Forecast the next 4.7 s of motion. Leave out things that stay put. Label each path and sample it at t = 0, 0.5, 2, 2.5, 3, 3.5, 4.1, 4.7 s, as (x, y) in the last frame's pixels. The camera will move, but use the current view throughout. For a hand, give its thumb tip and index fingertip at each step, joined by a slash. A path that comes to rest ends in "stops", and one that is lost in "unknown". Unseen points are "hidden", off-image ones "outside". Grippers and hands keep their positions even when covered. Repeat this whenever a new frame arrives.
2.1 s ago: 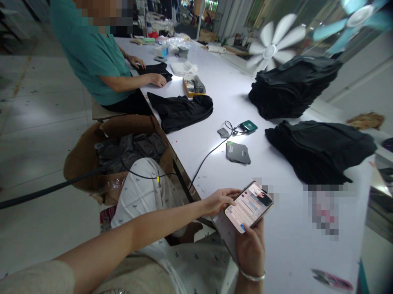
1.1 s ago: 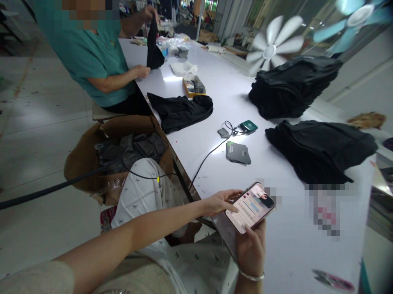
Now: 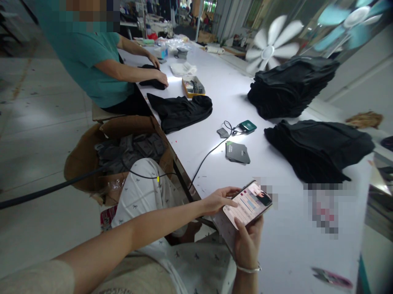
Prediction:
left hand: (239, 209)/(243, 190) (238, 208)/(243, 190) (239, 202)/(243, 191) (239, 196)/(242, 191) (241, 202)/(245, 194) (242, 204)/(246, 196) (241, 206)/(247, 199) (241, 202)/(244, 196)
right hand: (239, 218)/(256, 206) (243, 218)/(256, 204) (239, 218)/(254, 204) (237, 217)/(266, 212) (244, 209)/(264, 203) (249, 211)/(272, 207) (254, 212)/(275, 211) (257, 215)/(274, 211)

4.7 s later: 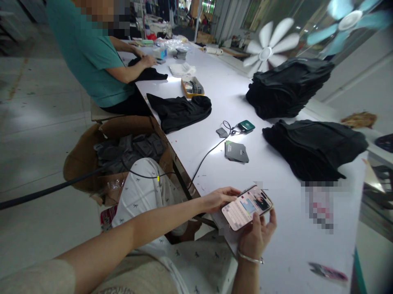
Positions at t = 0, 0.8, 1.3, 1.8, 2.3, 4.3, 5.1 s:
left hand: (240, 200)/(243, 195) (240, 202)/(243, 195) (240, 202)/(243, 195) (240, 200)/(242, 195) (239, 201)/(242, 195) (233, 184)/(239, 191) (236, 213)/(246, 195)
right hand: (255, 213)/(272, 208) (256, 213)/(273, 211) (255, 212)/(272, 211) (247, 212)/(271, 209) (239, 207)/(271, 205) unknown

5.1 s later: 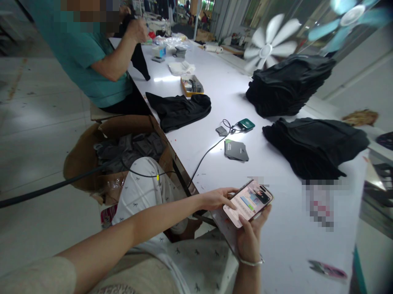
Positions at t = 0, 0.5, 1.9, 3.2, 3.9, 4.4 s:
smartphone: (248, 203) (247, 202) (242, 202) (242, 206) (238, 199) (237, 198)
left hand: (236, 211)/(245, 194) (236, 212)/(244, 193) (239, 193)/(235, 193) (238, 193)/(236, 196) (229, 181)/(236, 190) (228, 180)/(238, 186)
right hand: (241, 213)/(268, 205) (237, 214)/(267, 206) (233, 215)/(261, 203) (242, 207)/(264, 203) (242, 209)/(250, 199) (251, 210)/(253, 201)

